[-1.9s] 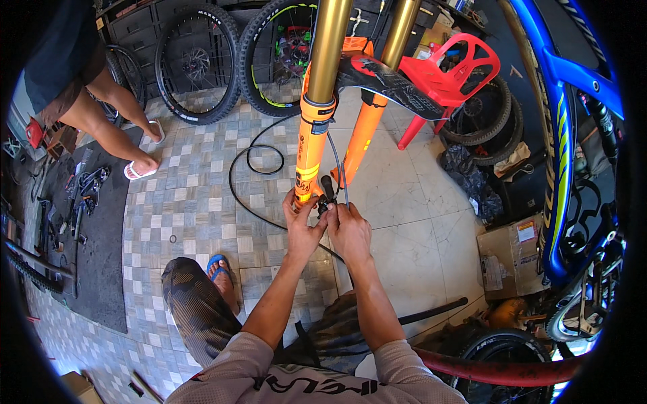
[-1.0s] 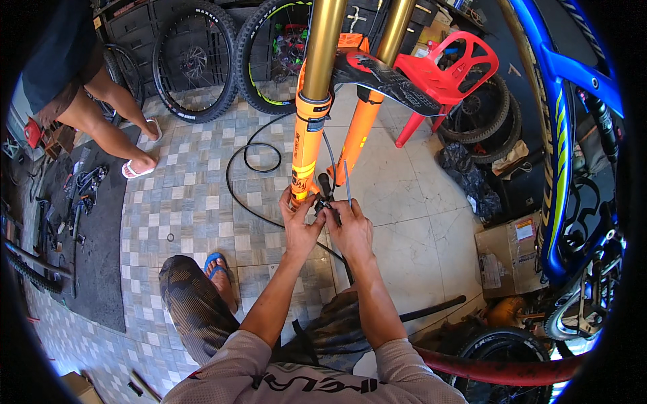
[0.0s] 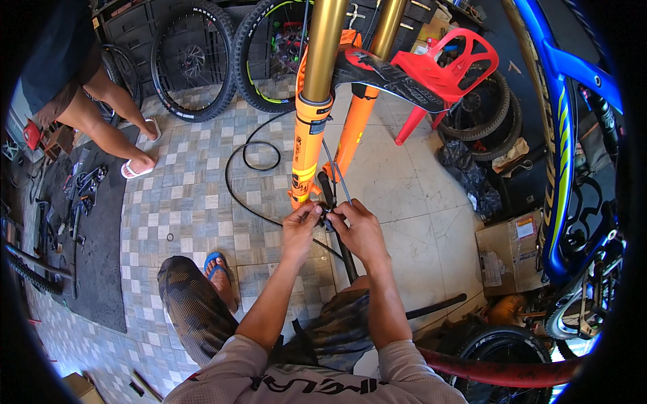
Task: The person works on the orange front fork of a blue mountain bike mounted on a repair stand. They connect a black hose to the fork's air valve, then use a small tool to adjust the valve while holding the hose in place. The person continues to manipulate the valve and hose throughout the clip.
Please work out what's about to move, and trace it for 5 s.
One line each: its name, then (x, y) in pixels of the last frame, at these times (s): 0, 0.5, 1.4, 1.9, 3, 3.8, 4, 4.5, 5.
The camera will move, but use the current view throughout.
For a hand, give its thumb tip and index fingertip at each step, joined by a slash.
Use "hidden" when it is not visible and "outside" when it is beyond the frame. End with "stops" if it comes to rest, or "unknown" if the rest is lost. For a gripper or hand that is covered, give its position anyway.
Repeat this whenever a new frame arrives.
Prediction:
silver L-shaped hex key: (345, 188) (347, 186) (337, 184) (334, 179) (339, 177) stops
black brake caliper with hose: (325, 214) (327, 206) (319, 202) stops
left hand: (318, 208)/(320, 204) (319, 200)/(321, 197) (311, 212)/(305, 199) (318, 209)/(311, 197) (323, 206)/(314, 193) (323, 207)/(313, 196) stops
right hand: (331, 217)/(339, 214) (333, 209)/(340, 209) (319, 207)/(328, 205) (318, 204)/(327, 205) (323, 199)/(333, 200) (324, 202)/(332, 198) (325, 202)/(334, 201) stops

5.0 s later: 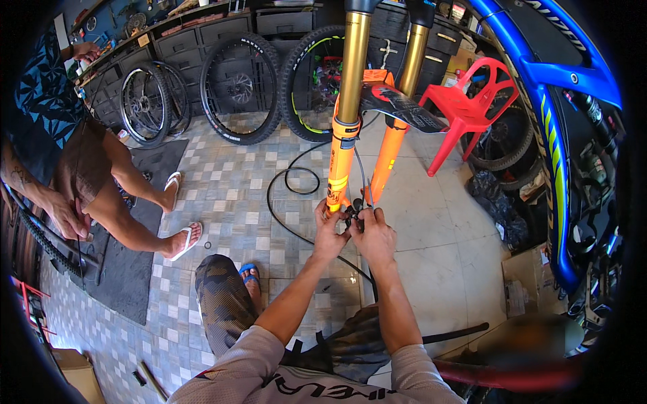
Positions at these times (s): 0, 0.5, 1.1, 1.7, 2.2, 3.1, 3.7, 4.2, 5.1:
silver L-shaped hex key: (371, 198) (366, 202) (367, 201) (369, 205) (367, 236) (363, 270) (377, 240) stops
left hand: (352, 228)/(346, 217) (352, 227)/(345, 217) (352, 227)/(345, 217) (352, 229)/(346, 217) (298, 261)/(297, 258) (320, 273)/(319, 272) (344, 233)/(343, 231) (347, 233)/(348, 230) (346, 231)/(348, 228)
right hand: (354, 220)/(363, 221) (354, 222)/(362, 221) (354, 221)/(362, 220) (360, 218)/(364, 222) (347, 272)/(344, 273) (350, 275)/(351, 277) (359, 246)/(362, 244) stops

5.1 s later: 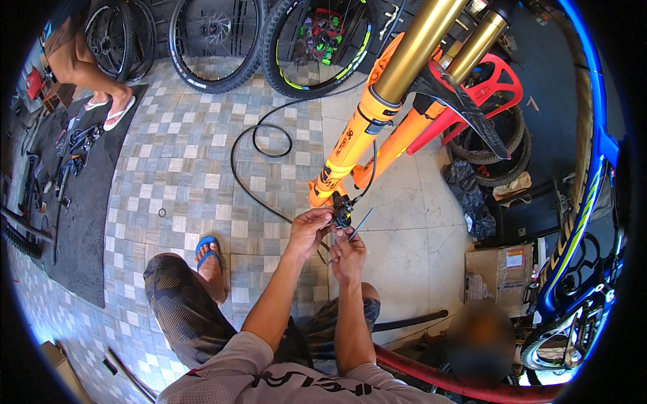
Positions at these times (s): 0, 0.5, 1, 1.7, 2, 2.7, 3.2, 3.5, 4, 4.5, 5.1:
silver L-shaped hex key: (358, 227) (358, 226) (359, 227) (360, 227) (359, 226) (356, 221) (355, 210) (351, 235) (343, 236) (340, 239) (343, 256)
left hand: (328, 215)/(329, 211) (327, 214)/(330, 211) (328, 216)/(331, 214) (331, 212)/(335, 209) (328, 212)/(331, 209) (325, 212)/(330, 209) (324, 214)/(331, 214) (326, 213)/(331, 214) (327, 212)/(332, 212) (327, 212)/(332, 214) (335, 223)/(339, 225)
right hand: (341, 230)/(342, 230) (344, 229)/(344, 229) (344, 229)/(343, 229) (341, 228)/(344, 226) (340, 228)/(344, 226) (334, 220)/(338, 219) (332, 216)/(340, 214) (350, 245)/(352, 240) (347, 245)/(348, 238) (338, 247)/(344, 247) (335, 246)/(341, 247)

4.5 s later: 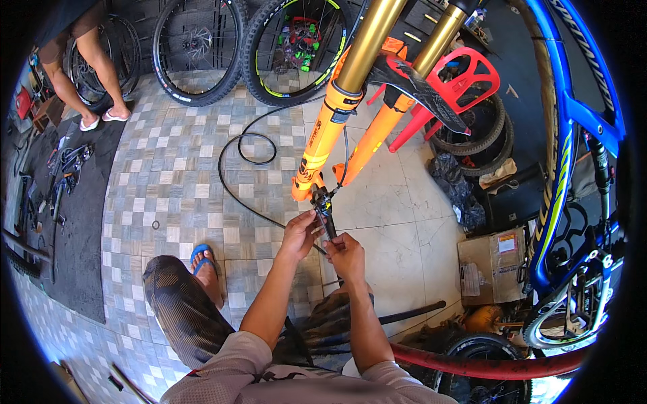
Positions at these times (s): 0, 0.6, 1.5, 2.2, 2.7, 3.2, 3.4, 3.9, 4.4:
silver L-shaped hex key: (328, 235) (332, 251) (332, 252) (332, 252) (329, 252) stops
left hand: (312, 211)/(318, 212) (322, 220)/(325, 222) (322, 215)/(322, 217) stops
right hand: (326, 243)/(333, 243) (322, 242)/(329, 243) (321, 241)/(327, 237) (319, 240)/(328, 240) (319, 238)/(319, 239) (322, 237)/(325, 236) (318, 237)/(318, 239) (319, 237)/(324, 235) (323, 231)/(318, 235)

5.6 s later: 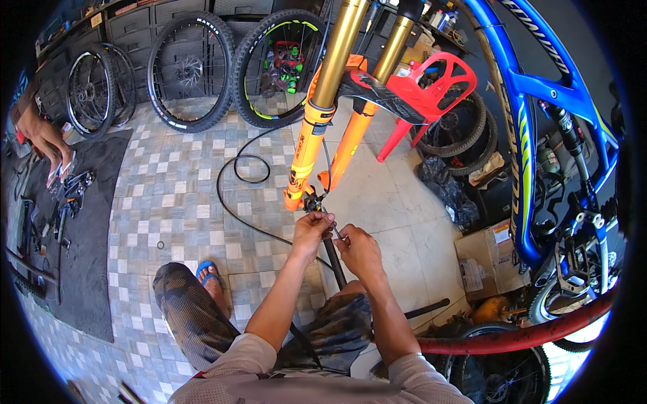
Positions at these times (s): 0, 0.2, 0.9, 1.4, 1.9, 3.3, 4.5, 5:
silver L-shaped hex key: (339, 234) (337, 233) (343, 251) (336, 245) (332, 237) (335, 250) (320, 238) (321, 243)
left hand: (331, 214)/(328, 217) (329, 212)/(327, 215) (327, 214)/(325, 216) (320, 210)/(325, 214) (320, 210)/(325, 212) (284, 198)/(268, 178) (302, 208)/(305, 208) (303, 210)/(305, 210)
right hand: (338, 242)/(345, 236) (338, 240)/(343, 234) (327, 239)/(336, 240) (327, 237)/(330, 235) (336, 243)/(345, 233) (338, 244)/(328, 244) (332, 250)/(324, 252) (331, 262)/(333, 261)

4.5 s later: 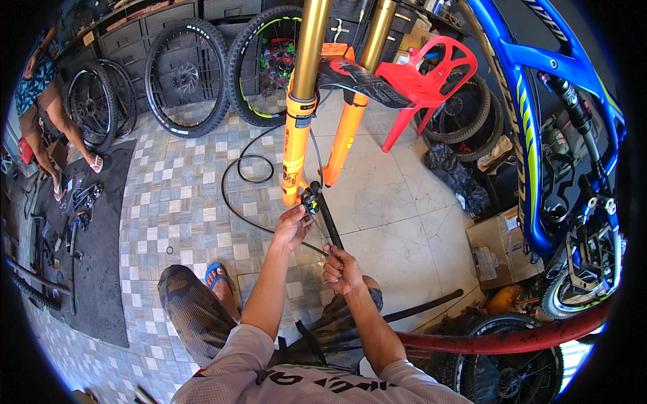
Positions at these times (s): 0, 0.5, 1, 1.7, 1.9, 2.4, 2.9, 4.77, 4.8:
silver L-shaped hex key: (322, 234) (325, 239) (353, 206) (329, 194) (327, 196) (316, 202) (317, 202) (306, 183) (307, 183)
orange and gold suspension fork: (328, 102) (328, 102) (319, 103) (312, 106) stops
left hand: (303, 204)/(307, 204) (304, 207)/(306, 206) (312, 213)/(309, 208) (306, 213)/(303, 209) (302, 214)/(298, 209) (296, 207)/(292, 203) (296, 210)/(292, 205) (301, 216)/(295, 211) (301, 215)/(295, 211)
right hand: (335, 246)/(327, 249) (336, 259)/(338, 257) (341, 227)/(342, 223) (313, 209)/(314, 202) (307, 212)/(310, 203) (301, 218)/(305, 201) (303, 217)/(307, 201) (312, 193)/(302, 201) (311, 192)/(301, 201)

